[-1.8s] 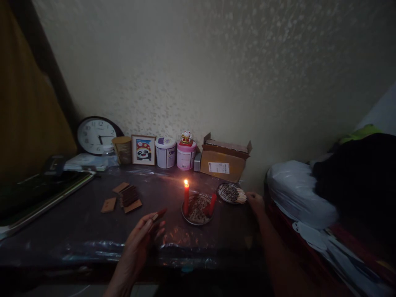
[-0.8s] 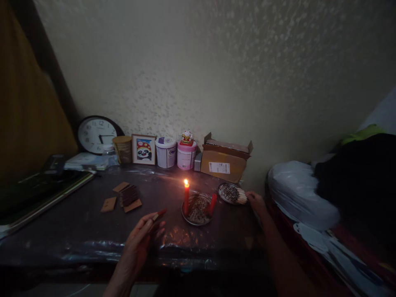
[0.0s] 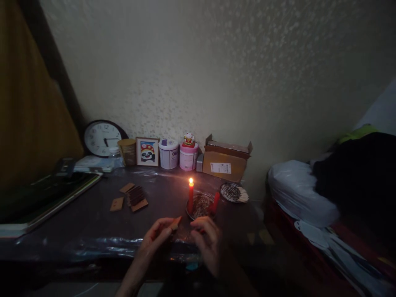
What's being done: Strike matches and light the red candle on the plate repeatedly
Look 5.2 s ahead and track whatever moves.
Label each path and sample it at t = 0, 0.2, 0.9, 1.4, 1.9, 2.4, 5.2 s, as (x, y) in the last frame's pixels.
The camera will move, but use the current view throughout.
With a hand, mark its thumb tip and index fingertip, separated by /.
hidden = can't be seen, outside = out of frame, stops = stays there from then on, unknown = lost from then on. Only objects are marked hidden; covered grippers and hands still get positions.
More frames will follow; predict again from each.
small brown matchbox: (176, 224) (177, 235) (180, 244) stops
left hand: (172, 228)/(174, 222) (175, 241)/(178, 232) (178, 252)/(179, 237) stops
right hand: (196, 231)/(191, 227) (180, 245)/(180, 233) (181, 246)/(181, 240) stops

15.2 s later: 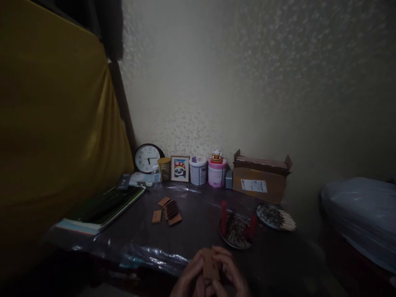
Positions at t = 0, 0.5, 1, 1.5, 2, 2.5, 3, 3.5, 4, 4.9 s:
small brown matchbox: (210, 266) (203, 270) (205, 266) (205, 266) (207, 265) (209, 267) (208, 269) (205, 268) (213, 288) (212, 290)
left hand: (203, 259)/(213, 258) (197, 262)/(208, 261) (197, 261)/(205, 256) (199, 262)/(206, 256) (202, 262)/(207, 253) (203, 265)/(208, 251) (203, 265)/(209, 253) (200, 265)/(207, 252) (207, 277)/(219, 271) (208, 278)/(219, 271)
right hand: (215, 278)/(212, 260) (207, 283)/(204, 265) (209, 277)/(205, 260) (210, 277)/(207, 258) (211, 275)/(209, 256) (213, 277)/(211, 260) (211, 281)/(211, 262) (213, 281)/(211, 262) (225, 270)/(223, 274) (226, 275)/(222, 278)

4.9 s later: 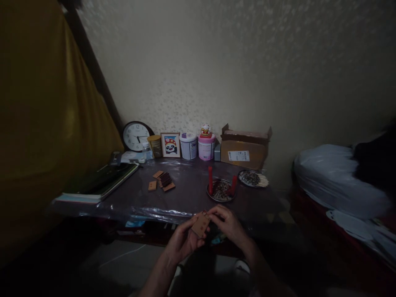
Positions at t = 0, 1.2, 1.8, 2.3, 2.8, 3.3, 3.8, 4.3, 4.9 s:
small brown matchbox: (200, 225) (200, 229) (200, 229) (199, 225) (198, 219) (197, 213) (197, 212) (199, 213) (201, 215)
left hand: (197, 218)/(205, 214) (197, 221)/(207, 220) (197, 222)/(206, 216) (196, 219)/(203, 209) (194, 216)/(197, 205) (192, 211)/(193, 198) (192, 212)/(193, 203) (192, 210)/(194, 203) (195, 212)/(196, 207)

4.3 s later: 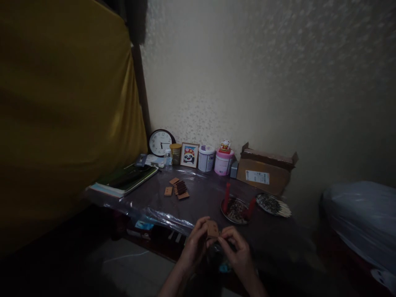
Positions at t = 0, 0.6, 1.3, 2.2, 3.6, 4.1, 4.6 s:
small brown matchbox: (213, 230) (215, 233) (219, 236) stops
left hand: (207, 225)/(209, 219) (210, 228)/(210, 223) (216, 240)/(216, 229) (217, 244)/(219, 232) (217, 246)/(218, 236) (217, 246)/(218, 235) (215, 242)/(214, 233)
right hand: (220, 238)/(222, 241) (223, 238)/(224, 241) (225, 238)/(227, 241) (234, 230)/(236, 222) (233, 231)/(235, 227) stops

